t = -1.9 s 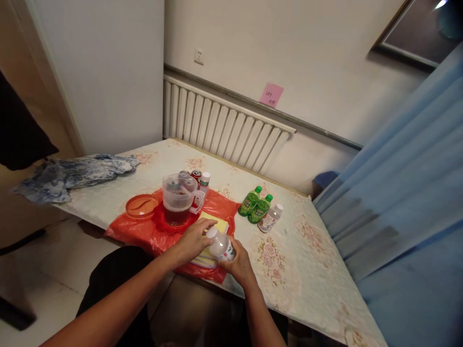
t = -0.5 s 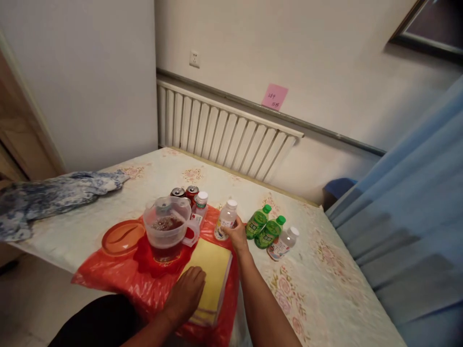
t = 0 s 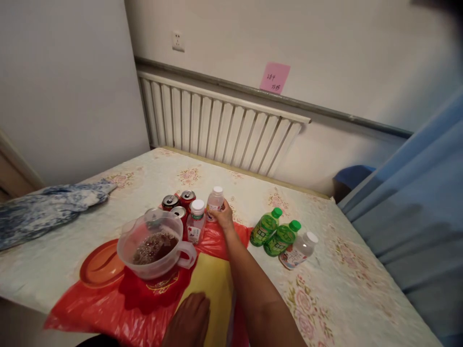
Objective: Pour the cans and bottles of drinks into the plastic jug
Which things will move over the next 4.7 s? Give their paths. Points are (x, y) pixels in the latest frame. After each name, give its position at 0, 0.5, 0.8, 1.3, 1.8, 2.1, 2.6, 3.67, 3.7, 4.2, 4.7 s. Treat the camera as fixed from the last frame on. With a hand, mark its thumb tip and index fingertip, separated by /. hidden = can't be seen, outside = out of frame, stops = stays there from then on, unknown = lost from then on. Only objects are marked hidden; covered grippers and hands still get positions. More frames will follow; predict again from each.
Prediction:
clear bottle with white label: (299, 251) (299, 251) (299, 251) (299, 251) (299, 251) (299, 251) (299, 251) (298, 247) (298, 247) (295, 270) (264, 329)
white bottle cap: (312, 238) (312, 238) (312, 238) (312, 238) (312, 238) (312, 238) (312, 238) (312, 235) (311, 235) (310, 256) (268, 331)
left hand: (202, 312)/(210, 303) (202, 316)/(209, 303) (201, 313)/(211, 303) (203, 312)/(209, 313) (203, 315)/(208, 313) (202, 315)/(208, 312) (203, 314)/(209, 311) (204, 306)/(210, 301) (204, 306)/(210, 301) (205, 307)/(209, 306) (259, 339)/(266, 298)
right hand: (211, 210)/(215, 199) (204, 205)/(209, 196) (207, 208)/(216, 196) (227, 254)/(228, 243) (224, 315)/(222, 302) (225, 313)/(222, 303) (225, 310)/(222, 301) (293, 253)/(305, 244) (292, 251)/(303, 242) (288, 272)/(295, 266) outside/(263, 313)

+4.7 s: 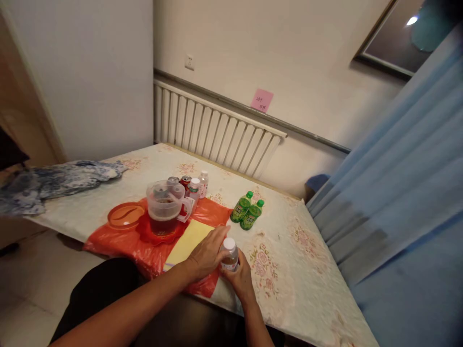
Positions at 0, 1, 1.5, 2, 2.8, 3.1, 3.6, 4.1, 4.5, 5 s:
clear bottle with white label: (229, 255) (208, 212) (199, 193) (197, 186) (191, 179) (196, 185) (205, 223) (208, 256) (210, 258) (210, 260)
white bottle cap: (229, 244) (182, 249) (180, 250) (180, 249) (178, 250) (177, 248) (173, 238) (189, 247) (192, 252) (192, 254)
left hand: (224, 249)/(231, 229) (192, 246)/(189, 248) (189, 250)/(188, 251) (189, 250)/(187, 251) (187, 250)/(186, 250) (185, 252)/(185, 247) (181, 242)/(183, 236) (191, 253)/(197, 239) (193, 256)/(201, 244) (191, 259)/(204, 246)

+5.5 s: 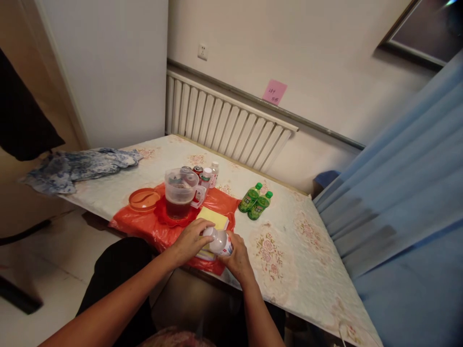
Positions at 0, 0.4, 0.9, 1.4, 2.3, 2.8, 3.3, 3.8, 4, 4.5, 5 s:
clear bottle with white label: (221, 243) (221, 244) (223, 243) (225, 240) (226, 192) (217, 181) stops
green tea bottle: (260, 205) (260, 205) (260, 205) (260, 205) (260, 205) (260, 205) (260, 205) (260, 205) (260, 202) (254, 213) (239, 241)
white bottle cap: (208, 232) (210, 232) (212, 231) (218, 228) (230, 179) (221, 170) stops
green bottle cap: (269, 195) (269, 195) (269, 195) (269, 195) (269, 195) (269, 195) (269, 195) (269, 195) (269, 194) (262, 202) (243, 222)
left hand: (211, 237)/(216, 227) (207, 239)/(217, 227) (212, 237)/(218, 227) (218, 234)/(221, 223) (204, 231)/(207, 233) (202, 232)/(209, 230) (202, 232)/(208, 230) (204, 231)/(207, 232) (204, 230)/(207, 232) (205, 230)/(207, 233) (235, 227)/(241, 213)
right hand: (223, 254)/(224, 233) (221, 255)/(223, 234) (222, 255)/(224, 234) (224, 253)/(228, 231) (222, 197)/(226, 190) (213, 186)/(218, 179) (212, 189)/(219, 181) (254, 212)/(260, 213) (256, 207)/(267, 206) (248, 215)/(255, 213) (233, 248)/(238, 230)

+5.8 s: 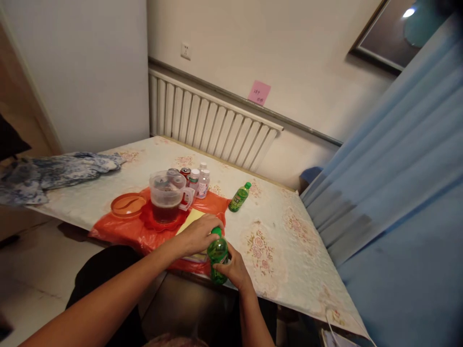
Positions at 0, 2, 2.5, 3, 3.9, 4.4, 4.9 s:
green tea bottle: (218, 255) (195, 169) (195, 169) (196, 171) (199, 216) (206, 223) (209, 227)
green bottle cap: (216, 231) (173, 240) (174, 240) (173, 240) (172, 209) (184, 216) (191, 221)
left hand: (216, 235)/(221, 234) (180, 244)/(181, 241) (182, 243)/(181, 240) (181, 242)/(179, 239) (175, 213)/(176, 208) (184, 220)/(189, 212) (190, 223)/(197, 217)
right hand: (216, 265)/(216, 240) (193, 170)/(188, 167) (191, 170)/(187, 167) (194, 173)/(189, 167) (202, 225)/(198, 206) (211, 232)/(208, 212) (213, 235)/(211, 217)

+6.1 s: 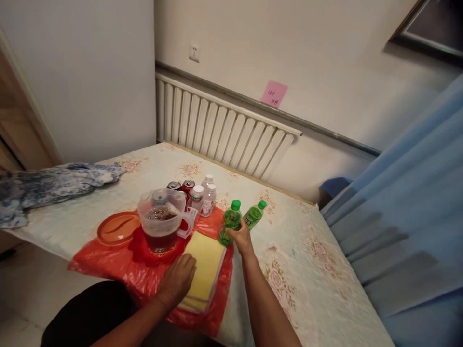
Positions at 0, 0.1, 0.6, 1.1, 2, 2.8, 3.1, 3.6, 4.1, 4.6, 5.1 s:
green tea bottle: (231, 223) (229, 216) (228, 205) (222, 202) stops
green tea bottle: (253, 216) (253, 216) (253, 216) (253, 216) (253, 216) (251, 221) (252, 243) (239, 282) (233, 286) (218, 219) (212, 190)
green bottle cap: (236, 204) (236, 199) (234, 190) (228, 187) stops
green bottle cap: (262, 204) (262, 204) (262, 204) (262, 204) (262, 204) (261, 208) (263, 229) (239, 272) (213, 289) (173, 279) (169, 280)
left hand: (193, 266)/(196, 267) (193, 266)/(196, 268) (192, 266)/(196, 265) (191, 267)/(196, 265) (192, 266)/(195, 266) (193, 265)/(195, 267) (193, 264)/(194, 269) (236, 277)/(244, 261) (217, 283)/(221, 277) (183, 276)/(182, 273) (179, 278)/(178, 274)
right hand: (227, 229)/(230, 217) (226, 222)/(229, 213) (225, 209)/(229, 202) (219, 205)/(223, 199) (240, 232)/(246, 226) (246, 221)/(252, 221) (246, 249)/(253, 245) (237, 299)/(241, 278) (233, 304)/(235, 280) (223, 232)/(220, 212) (203, 196)/(196, 185)

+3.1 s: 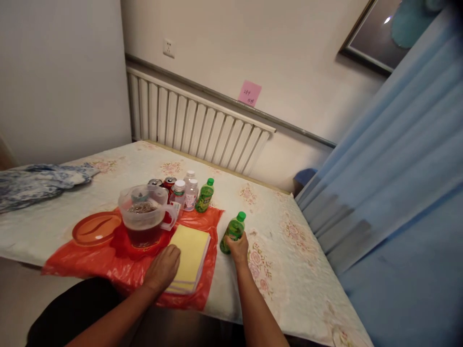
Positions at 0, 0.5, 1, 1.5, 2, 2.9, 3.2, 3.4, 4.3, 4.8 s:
green tea bottle: (234, 231) (222, 271) (214, 276) (191, 214) (180, 186) (165, 181) (166, 183) (169, 187) (182, 265) (196, 274)
green bottle cap: (242, 216) (220, 254) (192, 266) (155, 269) (151, 271) (146, 270) (145, 270) (144, 269) (151, 263) (168, 270)
left hand: (178, 255)/(180, 259) (216, 255)/(223, 241) (199, 260)/(202, 255) (169, 265)/(167, 263) (165, 268)/(164, 265) (163, 269)/(162, 264) (161, 269)/(161, 263) (159, 268)/(161, 261) (163, 261)/(167, 250) (173, 267)/(177, 254)
right hand: (227, 236)/(234, 231) (220, 277)/(223, 259) (216, 280)/(217, 261) (204, 220)/(200, 202) (184, 189)/(177, 179) (167, 184)/(162, 181) (167, 185)/(163, 182) (173, 190)/(166, 183) (192, 273)/(186, 256) (203, 278)/(201, 261)

